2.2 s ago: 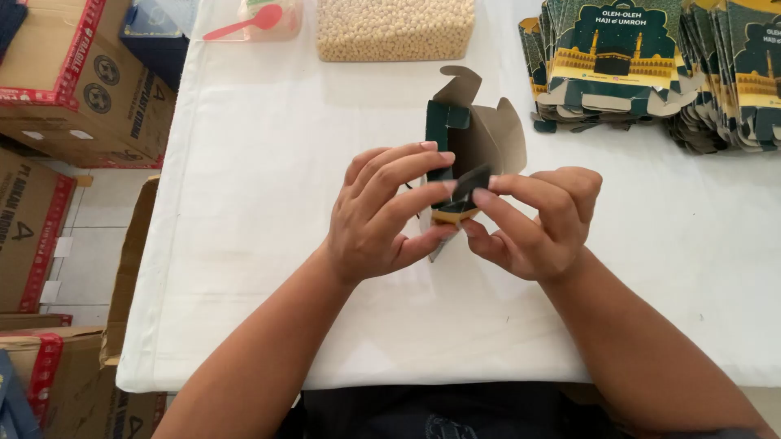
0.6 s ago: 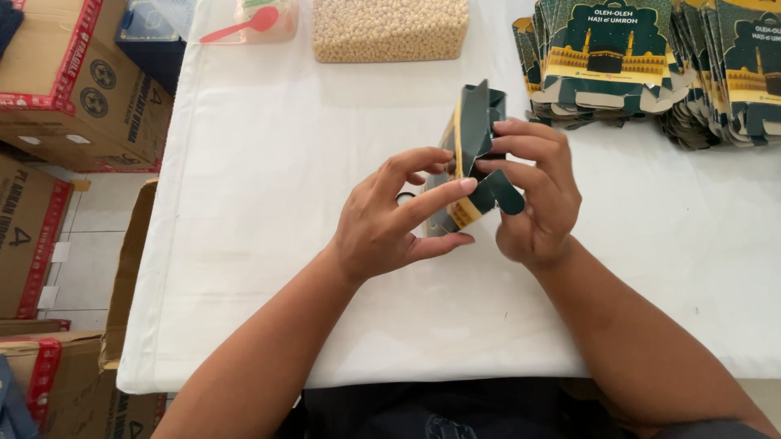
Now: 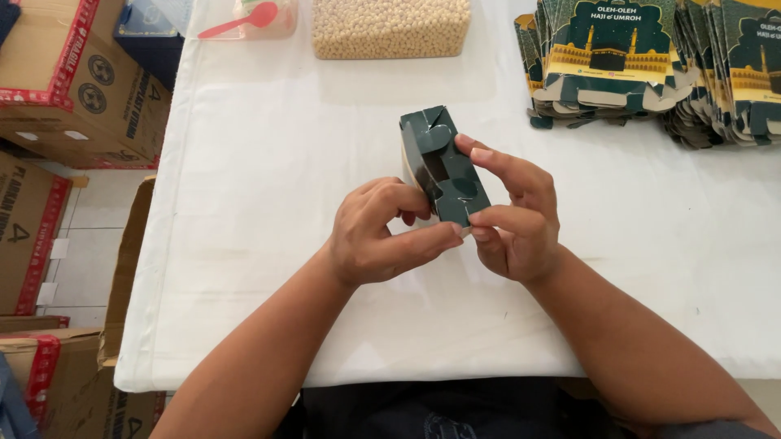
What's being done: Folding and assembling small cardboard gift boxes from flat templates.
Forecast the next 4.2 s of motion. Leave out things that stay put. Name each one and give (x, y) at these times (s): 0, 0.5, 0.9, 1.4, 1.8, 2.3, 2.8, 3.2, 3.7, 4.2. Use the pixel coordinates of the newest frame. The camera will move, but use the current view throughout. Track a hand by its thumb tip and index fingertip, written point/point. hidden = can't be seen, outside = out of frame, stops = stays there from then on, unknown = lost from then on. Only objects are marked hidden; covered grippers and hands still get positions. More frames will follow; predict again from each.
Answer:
green and gold gift box: (441, 168) (443, 164) (435, 147) (451, 147) (449, 151) (447, 151) (436, 158) (434, 158) (431, 159) (442, 141)
left hand: (454, 232)/(456, 231) (452, 231)/(448, 211) (424, 173)/(389, 138) (433, 172)/(424, 158) (426, 176)/(439, 161) (450, 187)/(439, 170) (428, 186)/(443, 171) (438, 186)/(454, 171) (446, 194)/(441, 184) (420, 165)/(405, 141)
right hand: (479, 235)/(483, 215) (460, 227)/(476, 212) (445, 287)/(434, 207) (483, 183)/(488, 158) (453, 172)/(452, 157) (460, 175)/(467, 182) (477, 185)/(450, 151) (463, 181)/(462, 176) (462, 182)/(450, 160) (478, 160)/(491, 132)

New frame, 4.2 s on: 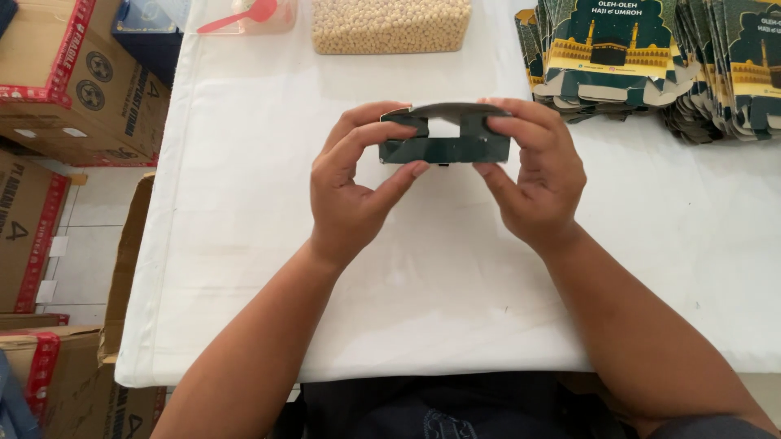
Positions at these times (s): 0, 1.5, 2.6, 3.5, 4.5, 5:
green and gold gift box: (444, 134) (463, 168) (449, 139) (458, 179) (420, 86) (439, 150)
left hand: (422, 158)/(408, 133) (463, 225)/(462, 195) (475, 232)/(453, 139) (457, 236)/(439, 179) (366, 117)/(352, 109) (452, 193)/(399, 93)
right hand: (480, 154)/(494, 125) (535, 242)/(496, 155) (460, 209)/(503, 103) (460, 223)/(495, 166) (485, 139)/(523, 86) (494, 145)/(480, 104)

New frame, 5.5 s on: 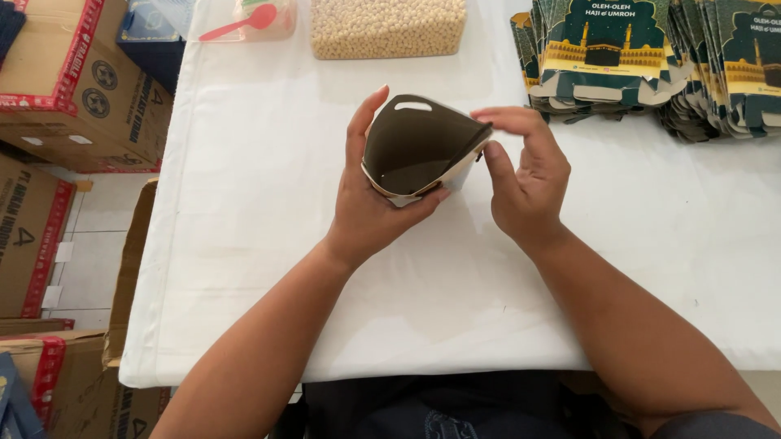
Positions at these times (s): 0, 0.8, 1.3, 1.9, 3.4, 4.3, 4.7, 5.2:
green and gold gift box: (425, 149) (445, 179) (436, 164) (433, 168) (438, 184) (427, 129) (313, 166) (25, 219)
left hand: (446, 191)/(379, 95) (453, 209)/(428, 122) (397, 162)/(409, 117) (392, 155)/(415, 130) (423, 200)/(448, 150) (411, 187)/(375, 103) (311, 222)/(237, 148) outside
right hand: (493, 139)/(483, 125) (501, 194)/(500, 172) (476, 164)/(465, 144) (449, 177)/(462, 141) (479, 183)/(429, 158) (471, 126)/(449, 147) (473, 142)/(439, 162) (461, 147)/(439, 166)

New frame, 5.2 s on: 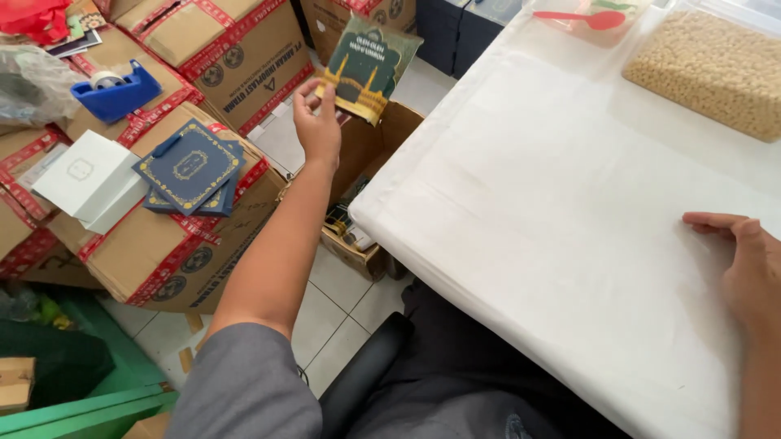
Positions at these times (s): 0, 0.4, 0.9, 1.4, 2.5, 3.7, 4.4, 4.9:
green and gold gift box: outside outside outside outside (739, 188) outside outside outside
left hand: (328, 87)/(323, 86) (389, 73)/(388, 72) (692, 222)/(711, 180) (691, 219)/(703, 191) (702, 175)/(694, 175) (734, 212)/(720, 151) (734, 261)/(758, 126) (727, 225)/(733, 198)
right hand: (755, 214)/(694, 220) (737, 215)/(688, 218) outside outside outside outside (766, 227)/outside (753, 223)/(759, 195)

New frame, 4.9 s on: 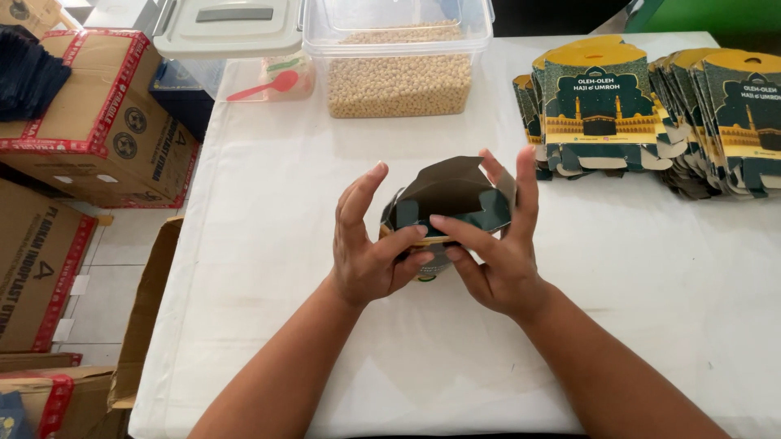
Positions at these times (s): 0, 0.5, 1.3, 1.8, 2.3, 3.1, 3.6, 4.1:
green and gold gift box: (447, 217) (432, 209) (439, 201) (440, 210) (434, 204) (461, 219) (431, 221) (430, 215)
left hand: (433, 258)/(424, 232) (410, 226)/(401, 198) (444, 268)/(444, 240) (440, 265)/(432, 252) (424, 277)/(395, 204) (459, 261)/(463, 245) (447, 279)/(448, 261) (435, 269)/(441, 265)
right hand: (450, 242)/(437, 220) (496, 241)/(491, 198) (458, 263)/(484, 243) (452, 261)/(443, 247) (450, 282)/(450, 240) (478, 242)/(471, 229) (452, 278)/(478, 257) (455, 264)/(461, 257)

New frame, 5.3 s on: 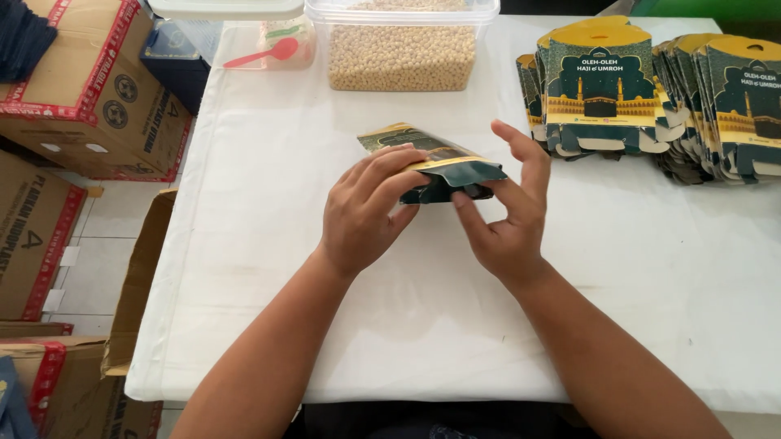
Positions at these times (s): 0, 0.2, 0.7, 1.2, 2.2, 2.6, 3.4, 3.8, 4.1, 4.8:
green and gold gift box: (437, 166) (440, 170) (443, 170) (443, 174) (428, 176) (421, 178) (430, 172) (440, 179) (447, 197) (453, 180)
left hand: (424, 185)/(426, 175) (431, 188)/(439, 179) (442, 207)/(437, 188) (440, 204)/(439, 182) (440, 208)/(441, 190) (433, 201)/(430, 196) (418, 190)/(397, 155) (438, 218)/(394, 154) (455, 255)/(448, 192) (448, 224)/(439, 200)
right hand: (458, 190)/(462, 182) (438, 199)/(443, 185) (450, 192)/(459, 200) (450, 193)/(456, 191) (448, 194)/(447, 183) (438, 207)/(447, 181) (470, 195)/(481, 170) (436, 248)/(480, 197) (491, 290)/(471, 215) (455, 202)/(489, 153)

